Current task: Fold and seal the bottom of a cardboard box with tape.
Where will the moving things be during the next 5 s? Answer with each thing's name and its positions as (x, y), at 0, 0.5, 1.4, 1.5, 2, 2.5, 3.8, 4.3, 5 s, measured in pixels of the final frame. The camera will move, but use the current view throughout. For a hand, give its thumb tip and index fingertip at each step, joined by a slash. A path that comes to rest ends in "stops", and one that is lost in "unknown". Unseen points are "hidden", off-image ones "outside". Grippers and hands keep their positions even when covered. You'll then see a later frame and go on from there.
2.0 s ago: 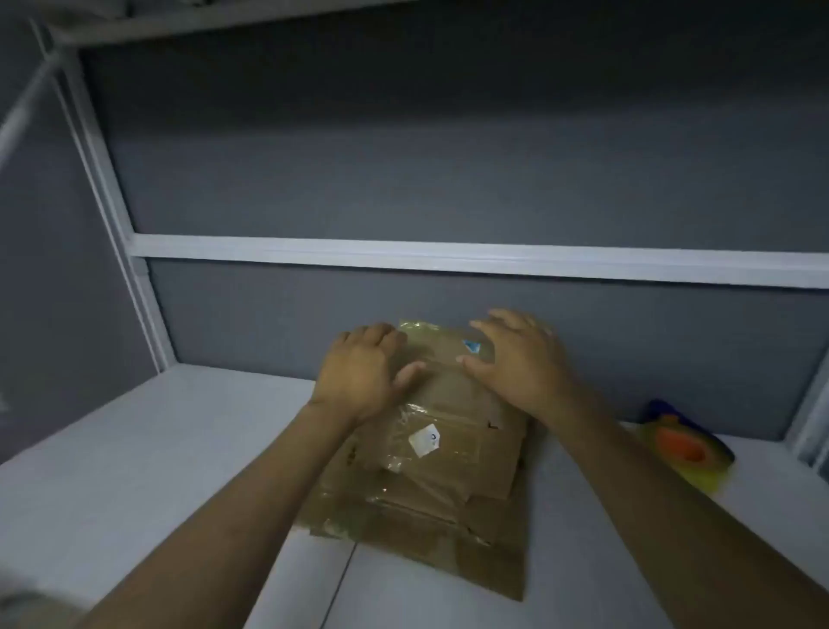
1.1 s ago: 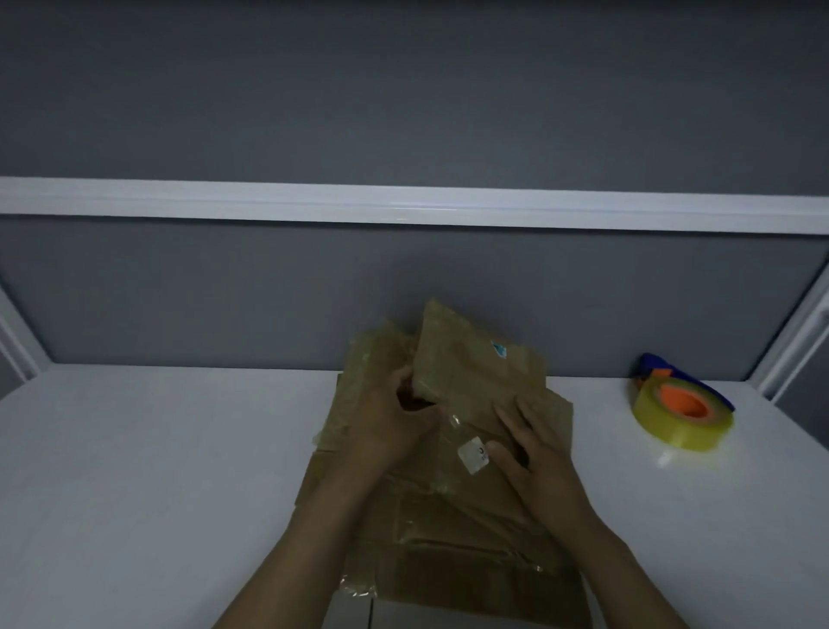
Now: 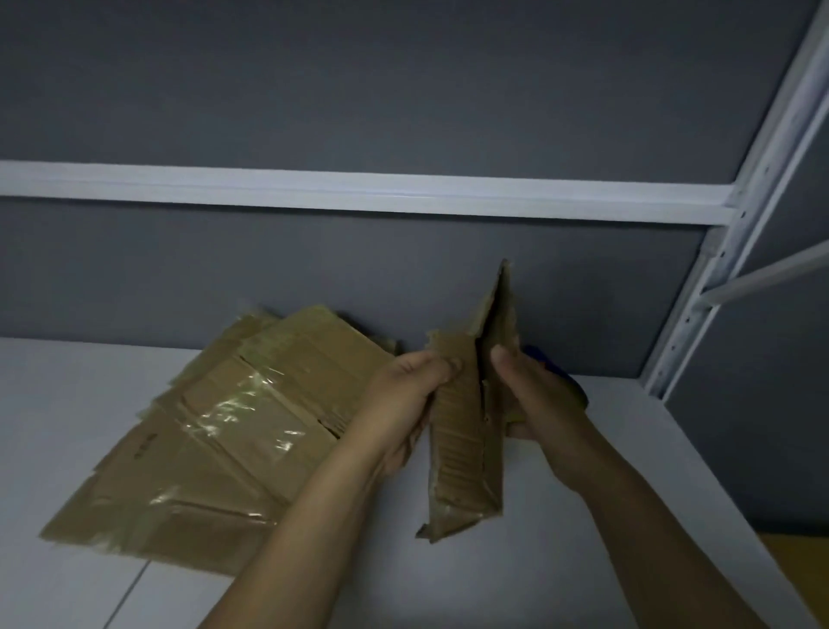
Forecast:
small brown cardboard box: (469, 415) (523, 412) (545, 435) (543, 433) (542, 433) (513, 425) (556, 438) stops
blue and orange tape dispenser with tape roll: (554, 379) (554, 379) (554, 379) (554, 379) (554, 379) (554, 379) (616, 343) (608, 377) (601, 376)
left hand: (457, 367)/(470, 376) (448, 371)/(422, 322) (508, 397)/(495, 374) (499, 377)/(482, 374) (524, 409)/(490, 365) (515, 442)/(458, 388) (585, 453)/(549, 399) (560, 339)/(566, 340) (459, 308)/(463, 301)
right hand: (490, 346)/(483, 345) (576, 395)/(558, 363) (584, 393)/(581, 365) (596, 384)/(579, 366) (576, 415)/(565, 396) (522, 435)/(516, 391) (637, 359)/(666, 347) (626, 378)/(646, 342) (635, 381)/(612, 313)

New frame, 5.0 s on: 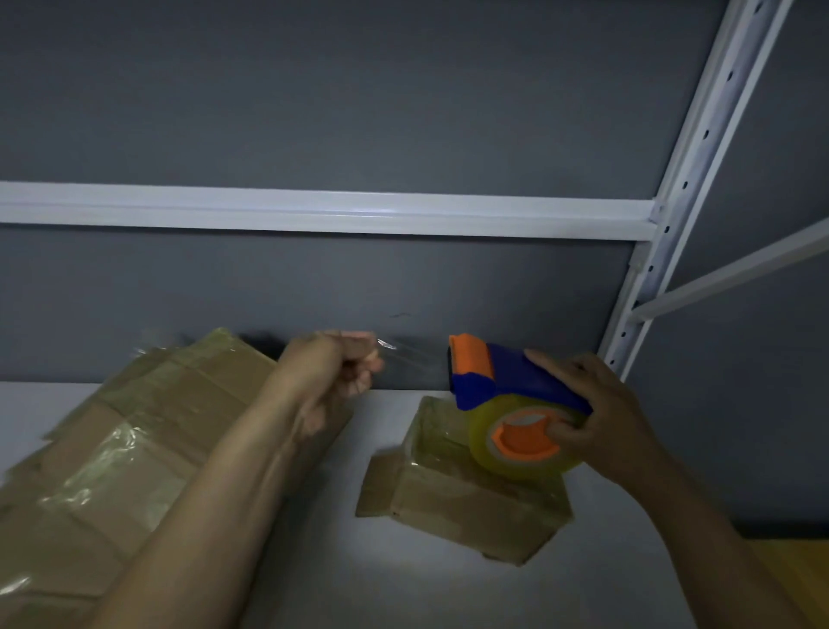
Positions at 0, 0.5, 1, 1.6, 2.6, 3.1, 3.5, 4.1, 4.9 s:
small brown cardboard box: (473, 490) (473, 490) (473, 490) (473, 490) (465, 489) (482, 495) (462, 487) (486, 496) (472, 473)
blue and orange tape dispenser with tape roll: (518, 412) (508, 423) (534, 439) (507, 430) (511, 436) (562, 456) (620, 489) (634, 521) (609, 573)
left hand: (371, 341)/(371, 334) (395, 402)/(401, 399) (413, 391)/(410, 395) (412, 398)/(408, 408) (448, 499)/(448, 388) (454, 493)/(470, 395) (433, 500)/(441, 400) (474, 519)/(472, 433) (483, 499)/(479, 430)
right hand: (553, 417)/(531, 342) (536, 416)/(512, 347) (504, 423)/(487, 372) (468, 405)/(463, 385) (470, 408)/(462, 388) (527, 434)/(503, 403) (569, 474)/(544, 441) (585, 495)/(563, 455) (580, 566)/(574, 497)

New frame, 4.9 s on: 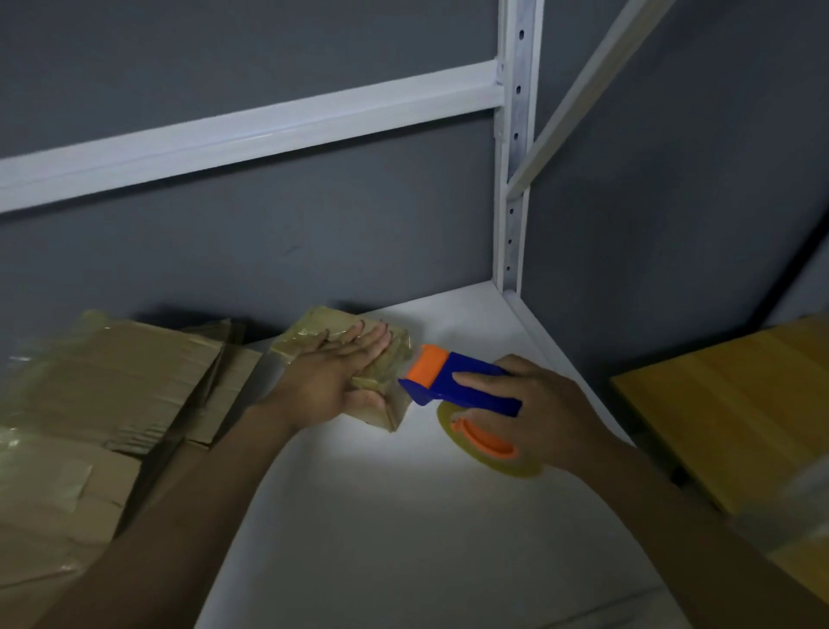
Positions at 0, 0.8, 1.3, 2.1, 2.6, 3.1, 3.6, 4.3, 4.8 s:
small brown cardboard box: (347, 366) (347, 376) (352, 379) (340, 387) (327, 386) (284, 399) (300, 389) (308, 357) (308, 357)
blue and orange tape dispenser with tape roll: (477, 409) (474, 421) (512, 404) (511, 404) (511, 404) (511, 404) (511, 404) (464, 343) (424, 334)
left hand: (387, 389)/(381, 334) (390, 401)/(382, 326) (391, 400)/(391, 317) (385, 404)/(381, 330) (385, 409)/(381, 326) (307, 419)/(294, 342) (365, 386)/(359, 345) (443, 360)/(429, 340) (332, 270)/(353, 297)
right hand: (463, 413)/(457, 361) (447, 393)/(447, 362) (518, 359)/(511, 366) (401, 356)/(403, 377) (402, 357)/(398, 367) (388, 330)/(400, 332) (411, 335)/(414, 317) (467, 330)/(496, 312) (427, 336)/(422, 262)

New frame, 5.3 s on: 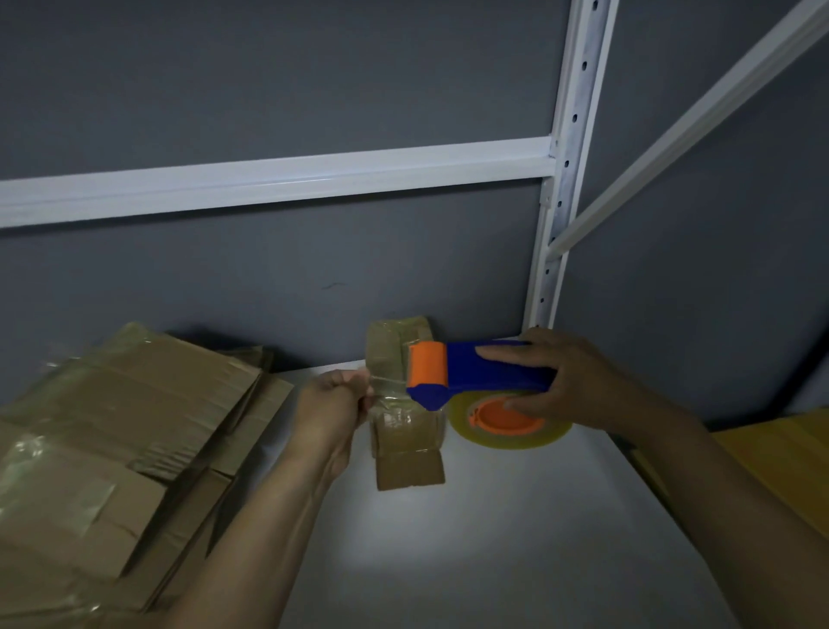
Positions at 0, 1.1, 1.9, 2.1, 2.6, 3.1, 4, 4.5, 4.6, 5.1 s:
small brown cardboard box: (403, 396) (377, 382) (387, 376) (383, 358) (384, 364) (385, 364) (384, 385) (381, 388) stops
blue and orange tape dispenser with tape roll: (495, 393) (460, 395) (489, 413) (458, 417) (488, 428) (490, 428) (522, 436) stops
left hand: (363, 374)/(373, 386) (375, 393)/(365, 356) (386, 415)/(371, 354) (396, 422)/(385, 352) (390, 434)/(387, 357) (395, 441)/(390, 358) (383, 372)/(374, 354) (382, 371)/(374, 353) (387, 372)/(377, 351) (347, 402)/(373, 383)
right hand: (499, 404)/(483, 342) (451, 398)/(432, 342) (480, 414)/(463, 358) (448, 420)/(437, 359) (478, 441)/(468, 377) (457, 405)/(460, 394) (407, 380)/(399, 400) (402, 408)/(400, 425) (411, 410)/(417, 414) (415, 416)/(404, 368)

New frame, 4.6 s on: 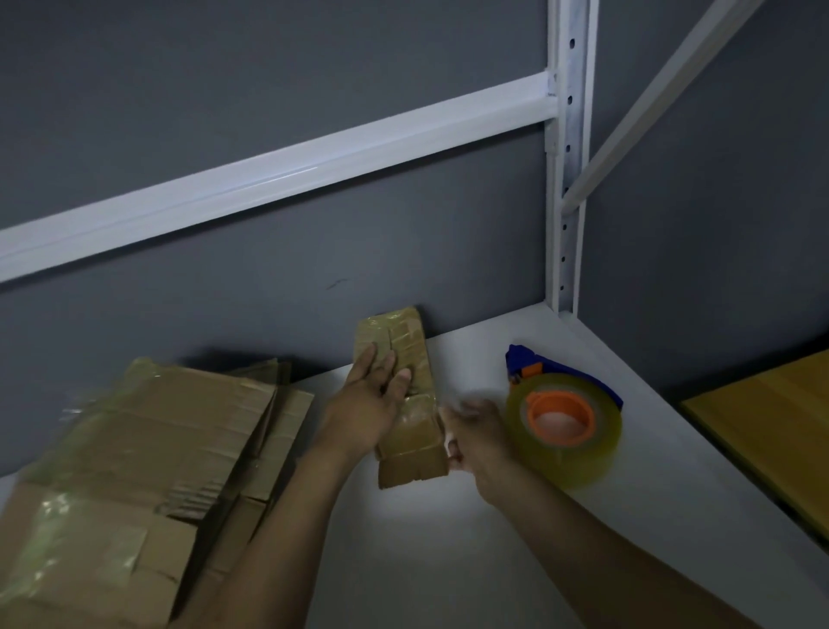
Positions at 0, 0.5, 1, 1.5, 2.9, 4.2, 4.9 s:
small brown cardboard box: (403, 389) (406, 394) (407, 394) (401, 397) (397, 401) (387, 407) (387, 407)
blue and orange tape dispenser with tape roll: (562, 416) (562, 416) (562, 416) (562, 416) (562, 416) (503, 385) (540, 386)
left hand: (406, 367)/(394, 346) (370, 406)/(394, 382) (398, 430)/(398, 390) (409, 419)/(393, 394) (400, 447)/(389, 401) (409, 304)/(441, 333) (358, 378)/(356, 399)
right hand: (439, 401)/(446, 404) (445, 410)/(424, 361) (438, 420)/(424, 373) (395, 418)/(420, 382) (445, 358)/(438, 326) (495, 387)/(490, 293) (518, 391)/(486, 322)

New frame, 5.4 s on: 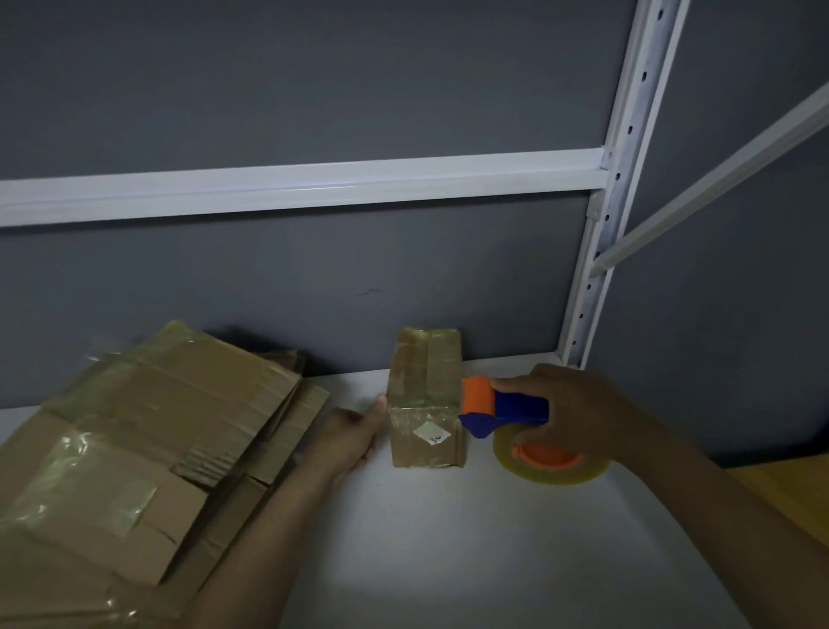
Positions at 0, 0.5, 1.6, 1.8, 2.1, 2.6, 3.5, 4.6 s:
blue and orange tape dispenser with tape roll: (538, 432) (503, 436) (555, 472) (557, 485) (566, 484) stops
left hand: (385, 395)/(381, 435) (427, 458)/(418, 380) (427, 405)/(409, 367) (425, 378)/(407, 357) (406, 380)/(405, 359) (417, 384)/(409, 363) (373, 435)/(400, 400) (408, 439)/(401, 399)
right hand: (509, 426)/(490, 365) (475, 436)/(461, 371) (514, 444)/(506, 416) (525, 449)/(525, 439) (438, 393)/(433, 414) (433, 413)/(425, 439) (451, 433)/(435, 376) (430, 420)/(424, 387)

